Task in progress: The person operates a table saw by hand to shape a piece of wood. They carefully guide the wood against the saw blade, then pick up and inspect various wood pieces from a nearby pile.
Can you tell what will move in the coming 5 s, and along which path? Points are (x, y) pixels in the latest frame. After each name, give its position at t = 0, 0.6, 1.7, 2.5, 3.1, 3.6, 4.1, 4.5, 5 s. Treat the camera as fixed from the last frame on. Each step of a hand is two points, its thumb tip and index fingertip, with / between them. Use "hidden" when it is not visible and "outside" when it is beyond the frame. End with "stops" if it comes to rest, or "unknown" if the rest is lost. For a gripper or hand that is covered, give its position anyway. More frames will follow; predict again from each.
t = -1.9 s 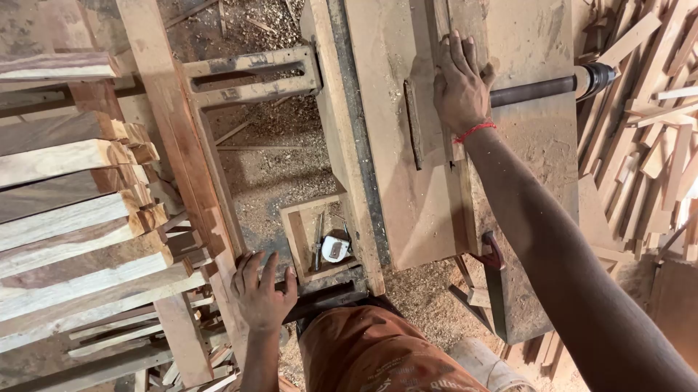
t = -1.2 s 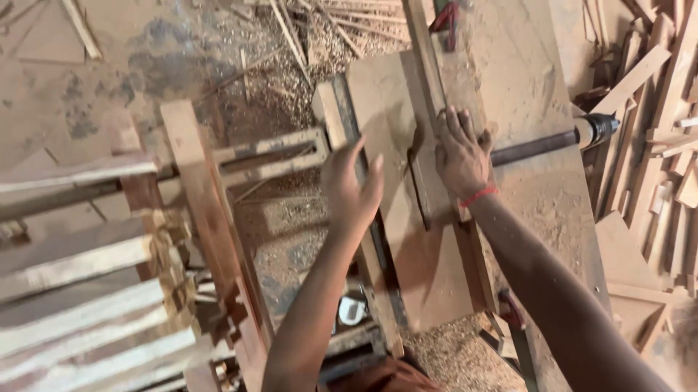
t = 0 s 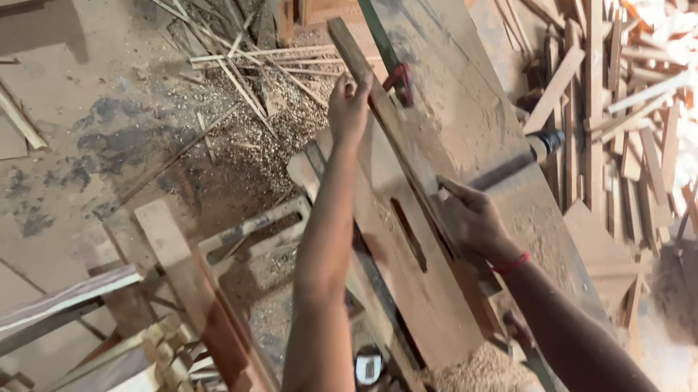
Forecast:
dark brown grooved wooden slat: (399, 136) (367, 352) outside outside outside outside outside outside outside
left hand: (368, 75)/(350, 76) (333, 297)/(303, 239) outside outside outside outside outside outside outside
right hand: (440, 193)/(428, 177) (439, 355)/(399, 317) outside outside outside outside (53, 346)/outside outside outside

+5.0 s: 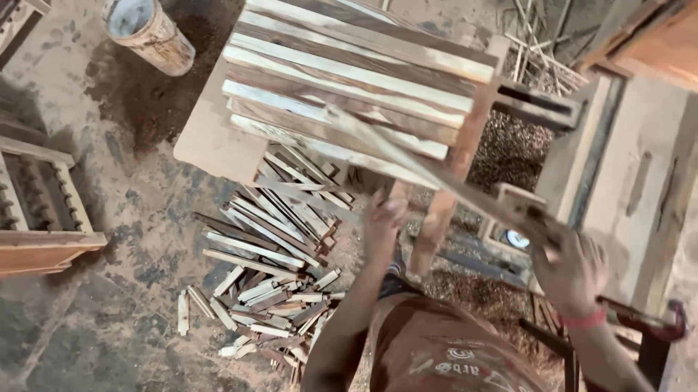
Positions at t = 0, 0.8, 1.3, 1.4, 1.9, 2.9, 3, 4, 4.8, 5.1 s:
cream and brown two-tone wooden slat: (447, 180) outside outside outside outside (630, 369) (631, 366) (631, 332) (633, 310) (636, 302)
left hand: (390, 206)/(378, 192) outside/(657, 385) outside/(621, 381) outside/(616, 381) (629, 364)/(623, 331) (665, 323)/(657, 298) (665, 319)/(656, 295) (665, 282)/(654, 265) (661, 263)/(656, 248) (661, 257)/(653, 244)
right hand: (536, 235)/(549, 225) outside outside outside outside outside outside outside outside outside

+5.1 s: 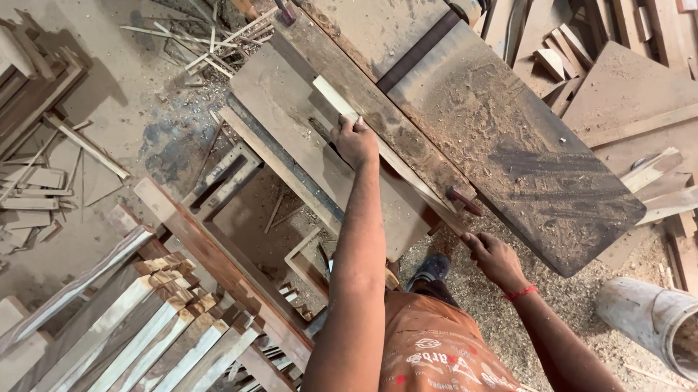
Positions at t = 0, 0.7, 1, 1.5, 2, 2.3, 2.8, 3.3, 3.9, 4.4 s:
cream and brown two-tone wooden slat: (392, 159) (377, 139) (371, 126) (367, 128) (363, 119) (360, 111) (364, 106) (369, 116) (360, 104) (358, 98)
left hand: (358, 124)/(349, 119) (346, 107)/(336, 103) (343, 95)/(334, 92) (333, 91)/(320, 87) (331, 82)/(321, 79) (333, 75)/(324, 77) (379, 115)/(356, 108) (389, 121)/(371, 117) (390, 115)/(369, 111) (386, 110)/(369, 107)
right hand: (467, 236)/(471, 251) (463, 230)/(450, 211) (454, 219)/(445, 200) (450, 214)/(432, 193) (442, 211)/(428, 184) (438, 204)/(424, 176) (434, 186)/(419, 158) (427, 174)/(407, 152) (403, 160)/(391, 133) (392, 159)/(386, 126)

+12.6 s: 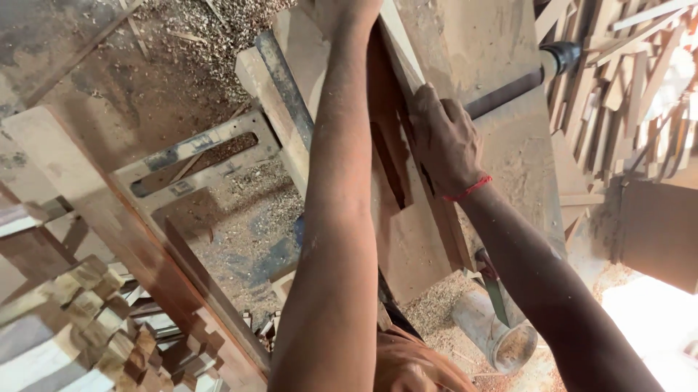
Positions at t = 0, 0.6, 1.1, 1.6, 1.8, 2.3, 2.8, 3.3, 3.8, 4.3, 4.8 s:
cream and brown two-tone wooden slat: (400, 49) (381, 142) (319, 242) (267, 319) (227, 351) (166, 369) (146, 307) (77, 311) (82, 325) stops
right hand: (420, 116)/(423, 83) (469, 263)/(426, 221) outside/(377, 362) outside outside outside (213, 331)/(200, 309) outside outside (196, 355)/(178, 327) outside

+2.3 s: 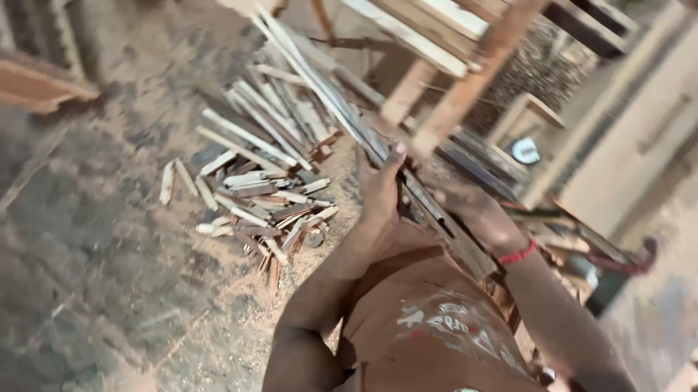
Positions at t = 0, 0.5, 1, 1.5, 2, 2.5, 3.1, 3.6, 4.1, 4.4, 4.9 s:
cream and brown two-tone wooden slat: (371, 147) (315, 136) (294, 94) (284, 101) (284, 101) (284, 101) hidden hidden hidden hidden hidden
pale yellowish mortised wooden slat: hidden hidden outside outside (464, 9) (484, 196) (543, 334) (519, 321) (523, 309) (528, 313) (539, 305)
left hand: (399, 150)/(362, 134) (331, 127)/(327, 130) (338, 110)/(319, 111) (361, 133)/(347, 125) (392, 90)/(391, 79) (490, 172)/(498, 186) (573, 357)/(557, 338) (567, 316)/(572, 286) (569, 299)/(580, 273) (574, 304)/(585, 278) (596, 278)/(608, 260)
right hand: (439, 195)/(424, 181) (469, 151)/(461, 141) outside outside (507, 132)/(532, 111) (484, 332)/(511, 331) outside (449, 390)/(439, 375) (458, 381)/(444, 371) (464, 381)/(442, 375) (473, 375)/(450, 371)

